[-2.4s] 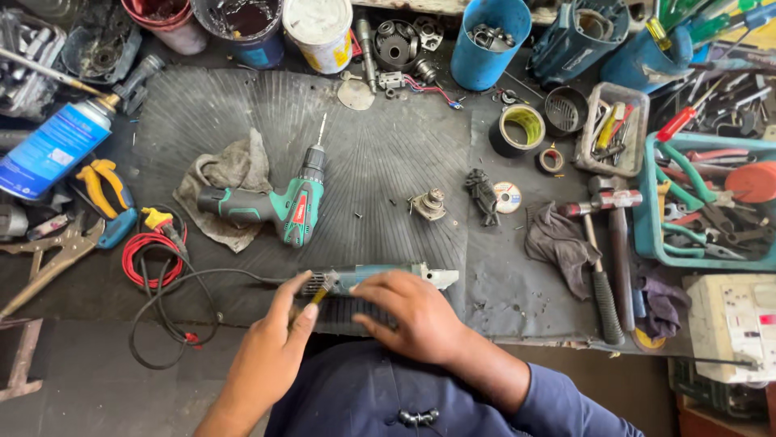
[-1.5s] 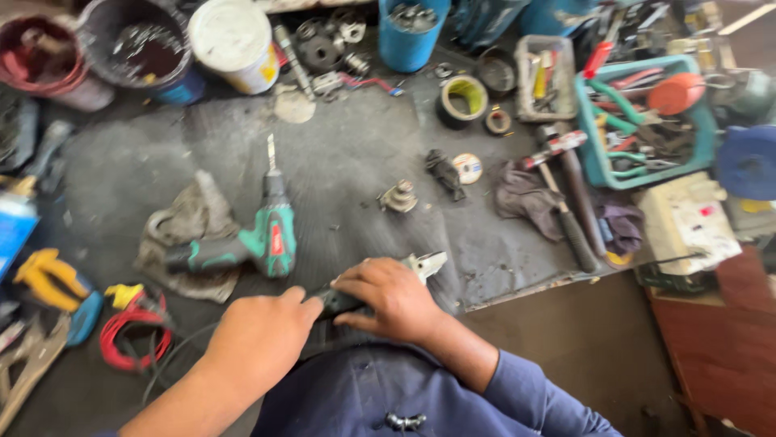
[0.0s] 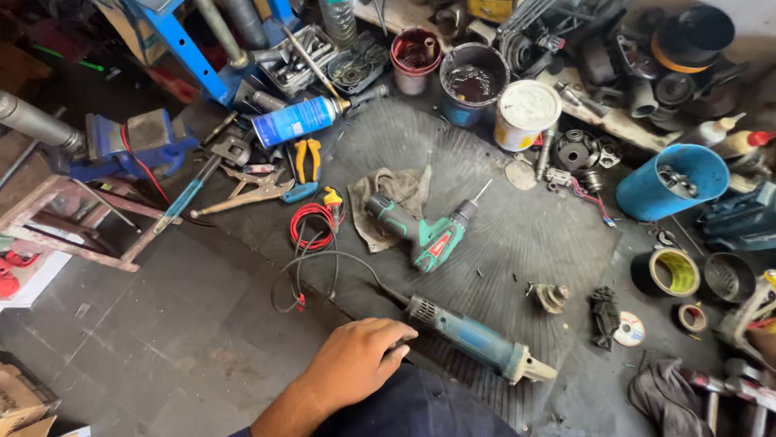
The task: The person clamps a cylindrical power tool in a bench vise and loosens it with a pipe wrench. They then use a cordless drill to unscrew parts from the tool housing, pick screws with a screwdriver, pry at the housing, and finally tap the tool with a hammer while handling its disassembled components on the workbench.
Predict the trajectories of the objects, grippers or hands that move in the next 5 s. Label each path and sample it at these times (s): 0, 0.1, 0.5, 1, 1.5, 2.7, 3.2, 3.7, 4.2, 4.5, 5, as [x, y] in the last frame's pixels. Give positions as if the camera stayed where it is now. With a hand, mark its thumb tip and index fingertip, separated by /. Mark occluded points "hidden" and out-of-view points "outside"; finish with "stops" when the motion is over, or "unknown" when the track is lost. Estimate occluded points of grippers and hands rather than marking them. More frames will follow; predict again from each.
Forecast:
yellow tester screwdriver: outside outside outside outside outside outside [763, 327] outside outside [702, 413] [564, 429]
left hand: [406, 353]/[410, 335] [406, 353]/[410, 336] [404, 346]/[414, 331] [468, 357]/[488, 352] [554, 368]/[575, 361] outside outside/[767, 330] outside/[775, 321] outside [714, 429]/[715, 397] outside/[588, 420]

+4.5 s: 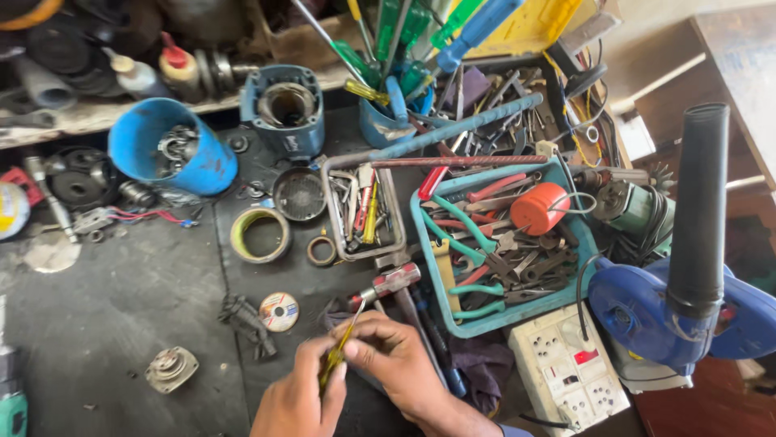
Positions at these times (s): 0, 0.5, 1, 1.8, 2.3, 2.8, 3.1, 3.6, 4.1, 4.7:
blue angle grinder: [237, 394] [237, 394] [237, 394] [237, 394] [207, 414] [197, 420] [198, 427] outside outside outside
yellow tester screwdriver: [336, 354] outside outside outside outside hidden hidden hidden outside hidden
left hand: [340, 368]/[328, 339] outside outside outside outside outside outside outside outside outside
right hand: [351, 348]/[342, 343] outside outside outside outside outside outside outside outside outside

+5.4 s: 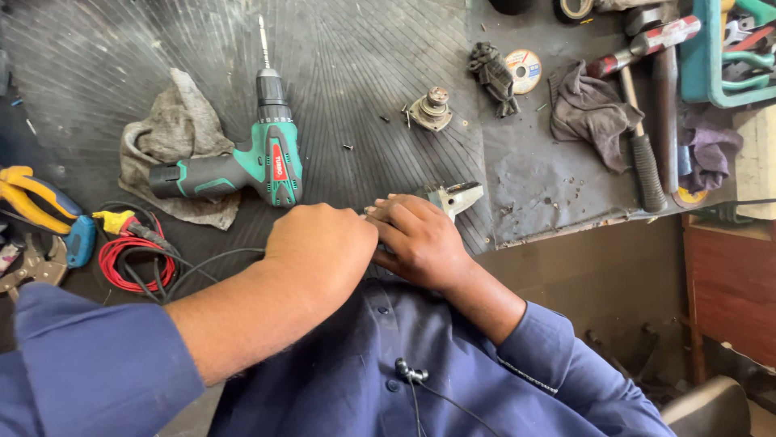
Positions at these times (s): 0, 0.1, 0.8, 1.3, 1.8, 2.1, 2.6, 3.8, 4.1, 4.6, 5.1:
blue angle grinder: [394, 218] [394, 222] [382, 227] [372, 225] [376, 216] [380, 217] [390, 222] [390, 215] [387, 210] stops
yellow tester screwdriver: hidden hidden [320, 242] [317, 239] [323, 247] [326, 251] [332, 259] [355, 255] [355, 251] stops
left hand: [344, 250]/[337, 254] [337, 252]/[330, 257] [311, 255]/[314, 244] [297, 251]/[312, 239] [307, 262]/[308, 246] [317, 259]/[313, 252] [325, 275]/[324, 263] [360, 267]/[351, 259] [358, 264]/[353, 261] [364, 257]/[353, 246] [358, 255]/[353, 246]
right hand: [368, 251]/[366, 219] [367, 253]/[366, 218] [359, 259]/[361, 222] [346, 259]/[330, 230] [347, 255]/[334, 222] [361, 256]/[360, 208] [366, 259]/[359, 205] [367, 248]/[363, 196] [367, 241]/[360, 191] [375, 235]/[357, 186] [373, 239]/[357, 191]

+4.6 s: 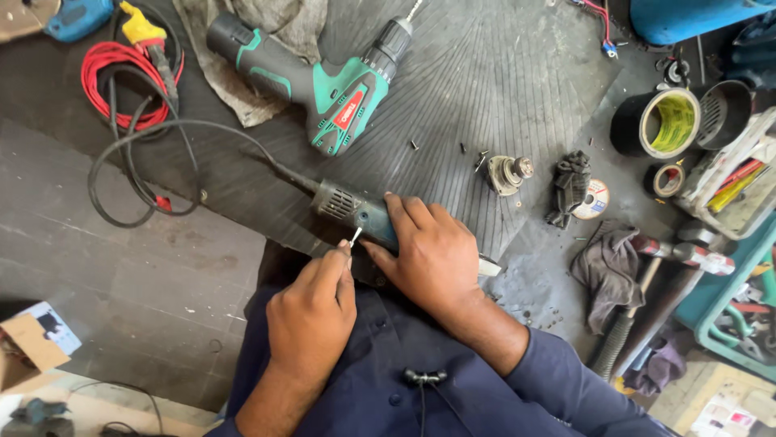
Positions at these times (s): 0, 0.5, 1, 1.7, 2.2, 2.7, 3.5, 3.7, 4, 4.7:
blue angle grinder: [398, 229] [391, 232] [396, 225] [399, 227] [412, 223] [407, 221] [388, 248] [393, 254] [407, 269] [401, 262]
yellow tester screwdriver: [349, 244] [344, 244] [352, 227] [351, 224] [355, 214] [358, 203] [324, 238] hidden hidden hidden
left hand: [347, 262]/[346, 245] [344, 256]/[346, 244] [335, 253]/[337, 237] [342, 243]/[347, 229] [359, 205]/[354, 202] [353, 217]/[350, 205] [301, 248]/[315, 229] [308, 241]/[324, 231] [317, 239]/[327, 228] [314, 231]/[328, 219]
right hand: [369, 247]/[389, 194] [365, 249]/[386, 198] [364, 242]/[390, 191] [370, 227]/[379, 197] [379, 214]/[384, 201] [383, 200]/[388, 180] [387, 259]/[403, 245] [352, 269]/[376, 256] [344, 268]/[362, 256] [348, 267]/[370, 248]

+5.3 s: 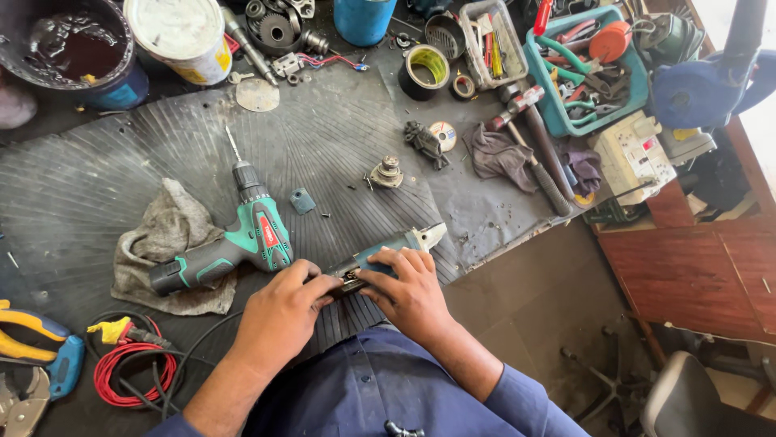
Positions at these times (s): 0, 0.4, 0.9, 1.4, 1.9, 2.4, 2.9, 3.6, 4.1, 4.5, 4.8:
blue angle grinder: [378, 260] [378, 259] [377, 261] [372, 261] [372, 262] [377, 257] [381, 279] [370, 256] [373, 252] [379, 255] [382, 253]
yellow tester screwdriver: hidden hidden hidden [348, 304] [364, 314] [314, 281] [296, 304] [293, 273] [299, 277] stops
green cordless drill: [245, 239] [245, 239] [245, 239] [245, 239] [245, 239] [245, 239] [245, 239] [245, 239] [249, 238] [202, 276] [252, 320]
left hand: [329, 303]/[335, 283] [332, 307]/[335, 288] [324, 310]/[333, 287] [350, 316]/[345, 314] [371, 313]/[361, 312] [323, 286]/[304, 285] [320, 327]/[284, 301] [304, 290]/[278, 288] [231, 288]/[240, 205] [225, 323]/[218, 278] [250, 357]/[235, 315]
right hand: [364, 294]/[362, 274] [364, 293]/[362, 278] [363, 293]/[360, 278] [364, 291]/[361, 277] [364, 291]/[359, 279] [367, 294]/[375, 278] [432, 271]/[436, 257] [402, 265]/[409, 208] [340, 299]/[344, 233] [329, 287]/[375, 216] [329, 280]/[373, 214]

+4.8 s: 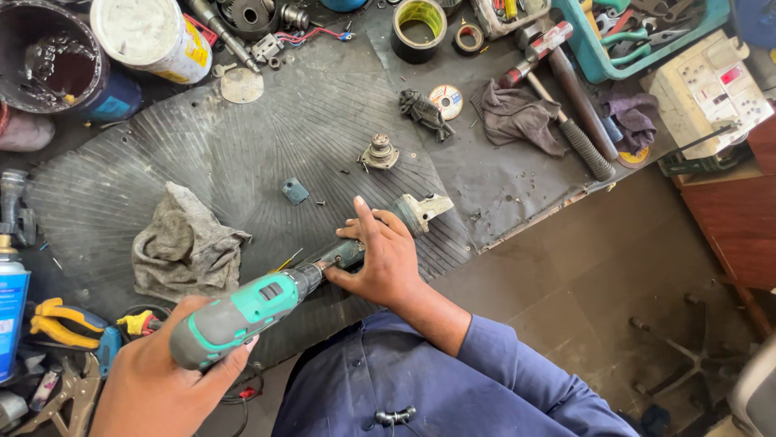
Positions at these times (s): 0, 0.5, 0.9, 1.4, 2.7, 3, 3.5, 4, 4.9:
blue angle grinder: [376, 239] [383, 230] [384, 233] [380, 239] [363, 240] [364, 239] [367, 233] [368, 224] [367, 226]
yellow tester screwdriver: [284, 265] [284, 265] [284, 265] [284, 265] hidden [337, 275] [342, 270] hidden hidden
green cordless drill: [240, 316] [253, 304] [272, 276] [232, 260] [174, 263] stops
left hand: [242, 349]/[227, 310] [240, 340]/[230, 285] [261, 314]/[281, 242] [224, 305]/[232, 234] [320, 310]/[319, 272] [343, 306]/[335, 274] [357, 298]/[343, 276] [347, 271]/[344, 268] [347, 267]/[345, 271]
right hand: [327, 268]/[358, 200] [326, 263]/[354, 199] [334, 269]/[340, 215] [329, 267]/[340, 257] [355, 276]/[339, 239] [348, 278]/[330, 237] [350, 267]/[334, 228] [355, 257]/[335, 224] [358, 257]/[335, 224]

